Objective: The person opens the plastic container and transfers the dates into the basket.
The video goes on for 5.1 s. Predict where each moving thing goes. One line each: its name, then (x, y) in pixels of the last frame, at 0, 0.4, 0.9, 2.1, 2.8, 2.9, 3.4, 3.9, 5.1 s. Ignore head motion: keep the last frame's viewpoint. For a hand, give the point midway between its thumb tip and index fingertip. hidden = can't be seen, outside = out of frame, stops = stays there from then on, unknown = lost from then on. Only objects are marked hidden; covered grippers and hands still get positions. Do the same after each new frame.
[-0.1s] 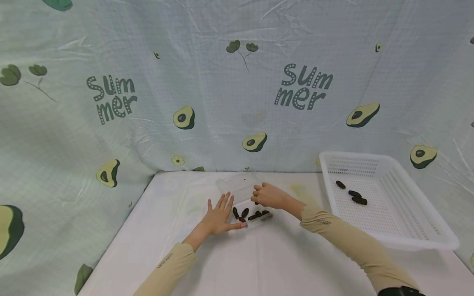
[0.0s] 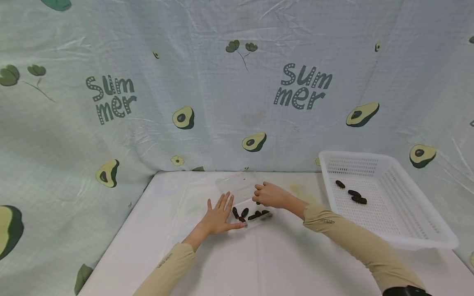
small reddish-brown date: (258, 202) (269, 201) (300, 186) (365, 175) (373, 185) (372, 186) (366, 197) stops
right hand: (256, 201) (267, 200) (297, 187) (362, 177) (370, 187) (370, 188) (370, 189) (351, 182) (261, 197)

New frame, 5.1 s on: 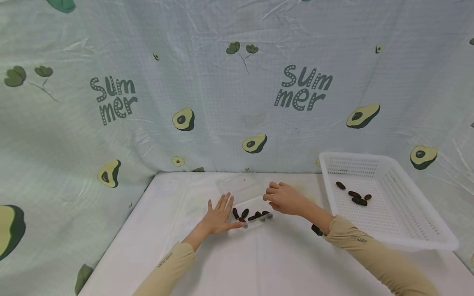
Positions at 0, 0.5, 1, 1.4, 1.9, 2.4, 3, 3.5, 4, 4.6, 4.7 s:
dark oval date: (245, 213) (245, 213) (245, 213) (244, 215) (244, 215) (252, 209) (283, 196) (327, 187) (350, 181) (355, 179) (355, 179)
right hand: (265, 202) (247, 212) (243, 215) (240, 217) (240, 216) (247, 209) (279, 196) (321, 189) (345, 182) (350, 178) (351, 178)

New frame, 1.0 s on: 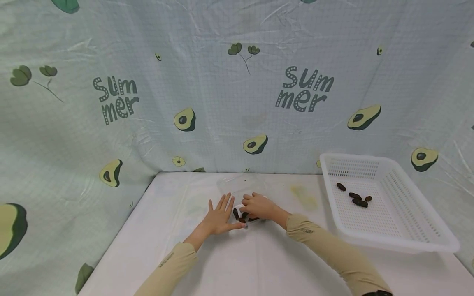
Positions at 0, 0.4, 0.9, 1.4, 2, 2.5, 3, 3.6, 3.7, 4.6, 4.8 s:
dark oval date: (244, 215) (244, 216) (245, 216) (252, 209) (284, 197) (327, 188) (350, 182) (356, 180) (356, 180) (355, 185) (355, 185)
right hand: (243, 215) (240, 218) (240, 216) (248, 210) (280, 197) (321, 190) (345, 183) (351, 179) (352, 179) (345, 175) (344, 175)

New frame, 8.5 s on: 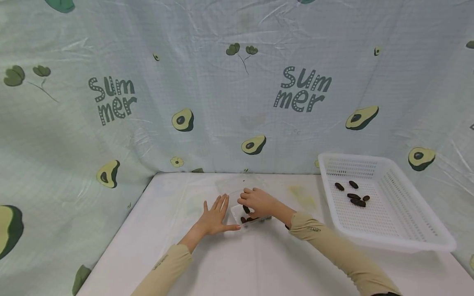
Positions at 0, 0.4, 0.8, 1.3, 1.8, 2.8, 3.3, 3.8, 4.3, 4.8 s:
long dark date: (247, 209) (262, 203) (293, 191) (336, 181) (353, 179) (347, 193) stops
right hand: (242, 210) (259, 204) (289, 193) (331, 182) (348, 179) (350, 185) (343, 185) (324, 182) (287, 188) (246, 207)

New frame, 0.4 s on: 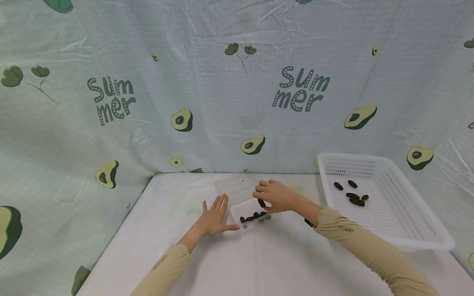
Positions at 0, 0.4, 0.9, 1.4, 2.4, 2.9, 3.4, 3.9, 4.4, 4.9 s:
long dark date: (261, 203) (292, 190) (335, 180) (352, 178) (346, 193) stops
right hand: (258, 204) (288, 193) (329, 181) (347, 178) (349, 185) (342, 184) (322, 181) (286, 188) (245, 206) (239, 220)

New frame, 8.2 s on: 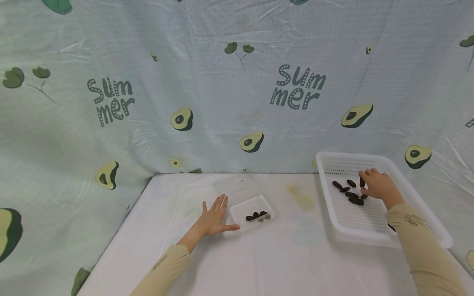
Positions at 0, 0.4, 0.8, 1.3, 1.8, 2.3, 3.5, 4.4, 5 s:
dark reddish date: (362, 182) (362, 188) (356, 189) stops
dark brown date: (250, 218) (250, 218) (250, 218) (250, 218) (250, 218) (250, 218) (249, 217) (249, 216) (253, 204)
right hand: (358, 185) (359, 191) (361, 191) (349, 182) (318, 179) (282, 189) (245, 218) (245, 219) (249, 203)

